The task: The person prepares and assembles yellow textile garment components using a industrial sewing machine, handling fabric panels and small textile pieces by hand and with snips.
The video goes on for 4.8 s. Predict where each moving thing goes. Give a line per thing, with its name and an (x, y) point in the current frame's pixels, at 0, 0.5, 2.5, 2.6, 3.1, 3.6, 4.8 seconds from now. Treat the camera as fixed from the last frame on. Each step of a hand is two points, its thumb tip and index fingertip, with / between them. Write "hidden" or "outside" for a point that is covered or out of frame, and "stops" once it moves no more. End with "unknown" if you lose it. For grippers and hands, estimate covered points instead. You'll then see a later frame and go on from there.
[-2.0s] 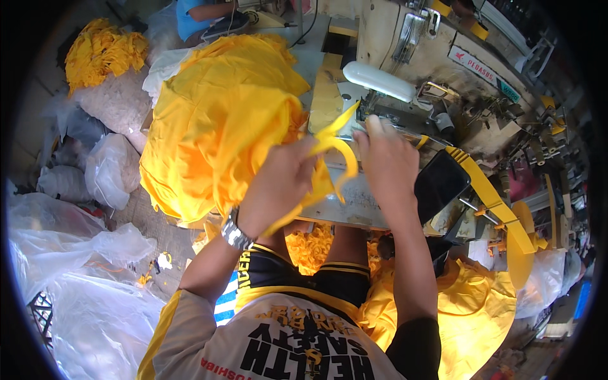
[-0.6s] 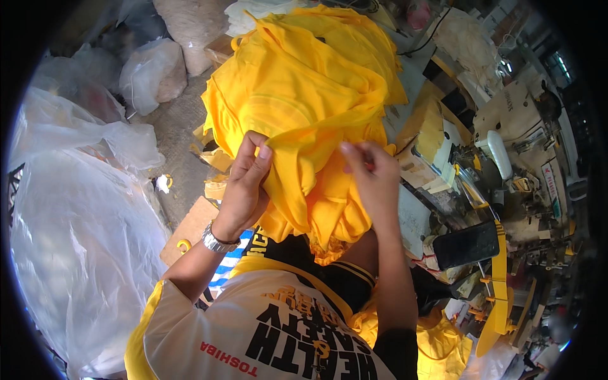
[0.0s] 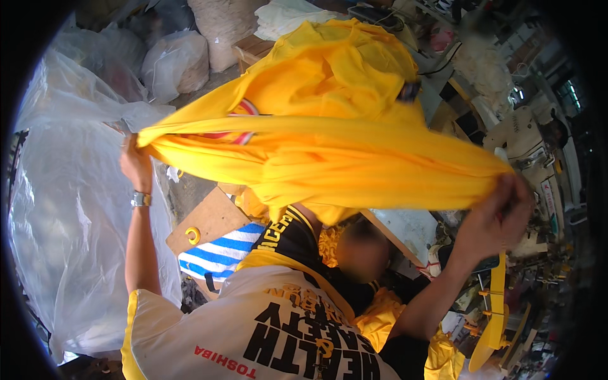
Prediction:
yellow sleeveless shirt with Dickies logo: (313, 157) (350, 151) (395, 195) (395, 195) (399, 202) (418, 213) (419, 160)
metal thread snips with red handle: hidden hidden (443, 238) (440, 236) (447, 232) hidden (452, 223)
left hand: (137, 143)/(137, 130) outside (436, 193)/(443, 186) (439, 191)/(445, 184) (453, 183)/(455, 178) (451, 184)/(461, 172) (433, 92)/(439, 86)
right hand: (504, 178)/(505, 177) (376, 312)/(381, 311) (435, 215)/(440, 214) (431, 217)/(434, 218) (438, 216)/(432, 219) (445, 210)/(438, 216) (439, 207)/(437, 212)

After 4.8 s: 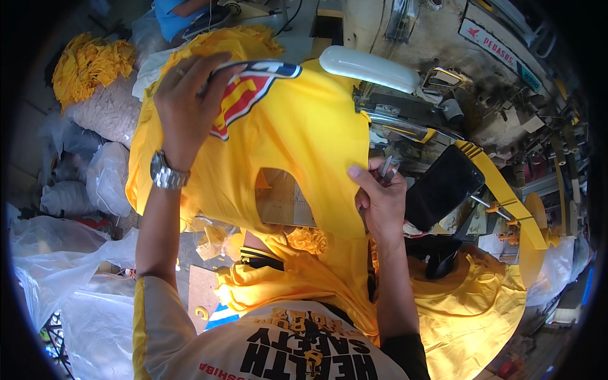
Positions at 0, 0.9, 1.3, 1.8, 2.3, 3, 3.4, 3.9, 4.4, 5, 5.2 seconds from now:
yellow sleeveless shirt with Dickies logo: (275, 147) (319, 156) (314, 177) (287, 174) (282, 173) (266, 165) (268, 146) (266, 132) (246, 127) (243, 120) (228, 125)
metal thread snips with red handle: (387, 170) (389, 168) (395, 171) (391, 170) (390, 171) (388, 179) (393, 184) (390, 177) (379, 171) (357, 205) (363, 197)
left hand: (231, 68)/(227, 56) (320, 184)/(319, 180) (305, 210)/(311, 198) (271, 192)/(267, 173) (241, 189)/(237, 172) (169, 106)/(171, 85) (185, 28)/(185, 14) (335, 189)/(351, 178) (331, 130)/(349, 129) (317, 88)/(327, 80) (297, 105)/(307, 92)
right hand: (354, 166)/(359, 171) (355, 163)/(360, 169) (362, 165)/(367, 168) (361, 165)/(363, 170) (359, 168)/(365, 171) (360, 174)/(364, 178) (359, 174)/(371, 163) (357, 163)/(371, 151) (359, 151)/(366, 129) (336, 207)/(349, 178) (348, 202)/(362, 187)

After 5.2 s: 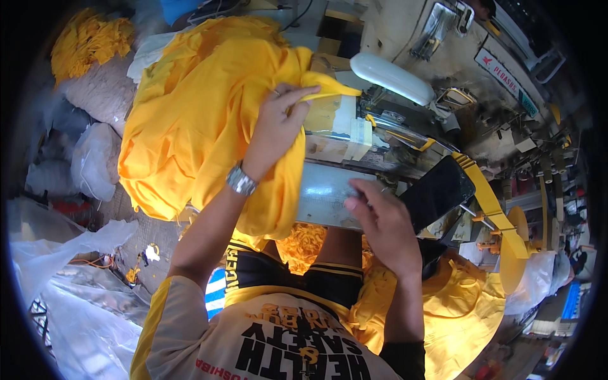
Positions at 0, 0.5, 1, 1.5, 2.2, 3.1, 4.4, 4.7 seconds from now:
yellow sleeveless shirt with Dickies logo: (233, 114) (239, 144) (312, 232) (339, 290) (201, 200) (274, 193) (280, 157) (294, 160)
metal thread snips with red handle: (362, 198) (357, 119) hidden hidden (266, 200) (387, 210) (385, 190) (384, 193)
left hand: (305, 102)/(316, 90) (320, 167)/(324, 157) (291, 101)/(298, 89) (256, 302)/(266, 294) (155, 186)/(153, 176) (339, 126)/(355, 117) (205, 66)/(204, 61) (251, 209)/(238, 187)
right hand: (347, 201)/(361, 188) (357, 130)/(366, 131) (450, 283)/(461, 273) (525, 277)/(542, 263) (248, 204)/(257, 197) (360, 201)/(358, 216) (357, 184)/(356, 192) (357, 188)/(355, 192)

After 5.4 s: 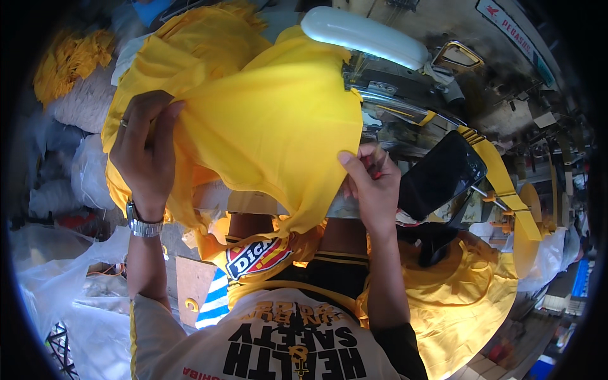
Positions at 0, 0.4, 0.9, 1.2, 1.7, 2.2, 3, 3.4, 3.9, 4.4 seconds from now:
yellow sleeveless shirt with Dickies logo: (271, 138) (267, 115) (264, 70) (250, 89) (223, 97) (236, 100) (279, 147) (273, 148) (259, 144) (272, 147)
metal thread snips with red handle: (375, 168) (368, 171) (379, 155) (386, 153) (386, 158) (386, 170) (381, 165) (382, 158) (385, 156) (377, 166)
left hand: (170, 106)/(166, 103) (172, 36)/(167, 32) outside (307, 154)/(283, 115) (303, 112)/(325, 99) (319, 123)/(351, 112) (232, 200)/(226, 197) (249, 127)/(228, 112) (196, 128)/(190, 127) (315, 63)/(310, 43)
right hand: (342, 156)/(346, 158) (334, 168)/(340, 173) (342, 151)/(344, 156) (352, 143)/(346, 144) (347, 145)/(354, 146) (350, 159)/(358, 166) (349, 158)/(353, 166) (345, 153)/(351, 161) (347, 149)/(354, 157) (347, 156)/(351, 163)

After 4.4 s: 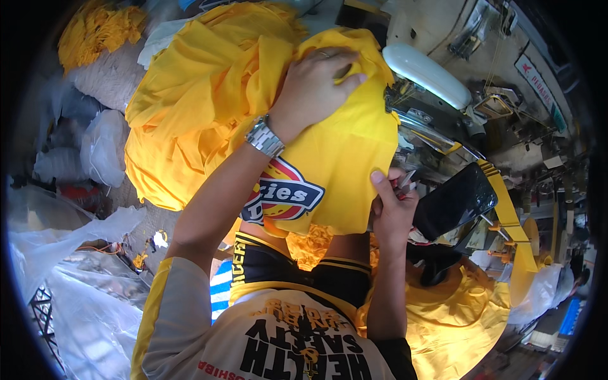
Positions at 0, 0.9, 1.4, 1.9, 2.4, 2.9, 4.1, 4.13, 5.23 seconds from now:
yellow sleeveless shirt with Dickies logo: (309, 152) (307, 148) (307, 141) (302, 137) (299, 139) (303, 124) (261, 101) (255, 97) (227, 151)
metal thread snips with red handle: (403, 185) (401, 189) (400, 190) (400, 190) (405, 200) (406, 190) (392, 197) (393, 200) (410, 175)
left hand: (361, 81)/(358, 61) (381, 65)/(381, 63) (369, 74)/(369, 59) (349, 40)/(342, 24) (206, 162)/(203, 155) (294, 46)/(295, 17) (368, 107)/(376, 102) (366, 101)/(375, 95) (155, 181)/(163, 168)
right hand: (378, 172)/(379, 179) (373, 178)/(375, 184) (373, 177)/(373, 183) (372, 178)/(372, 184) (379, 186)/(375, 194) (377, 174)/(378, 174) (370, 179)/(391, 147) (367, 183)/(388, 151) (390, 168)/(402, 167)

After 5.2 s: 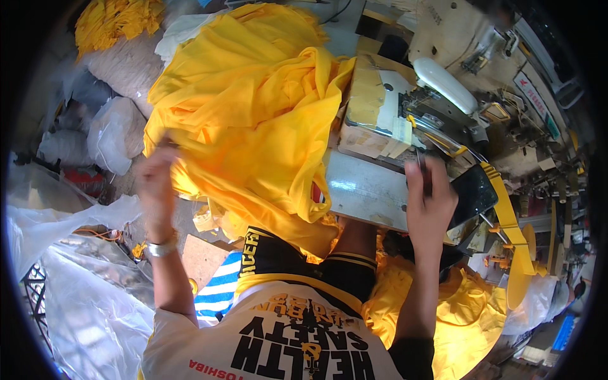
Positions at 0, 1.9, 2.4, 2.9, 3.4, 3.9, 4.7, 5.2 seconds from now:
yellow sleeveless shirt with Dickies logo: (257, 138) (218, 131) (447, 109) hidden (438, 302) stops
metal thread snips with red handle: (423, 171) hidden hidden hidden hidden (313, 189) (243, 175) (225, 176)
yellow shirt panel: hidden (291, 106) (291, 106) (291, 106) (291, 106) (291, 106) (173, 104) (172, 113)
right hand: (406, 164)/(416, 164) (312, 165)/(323, 153) unknown

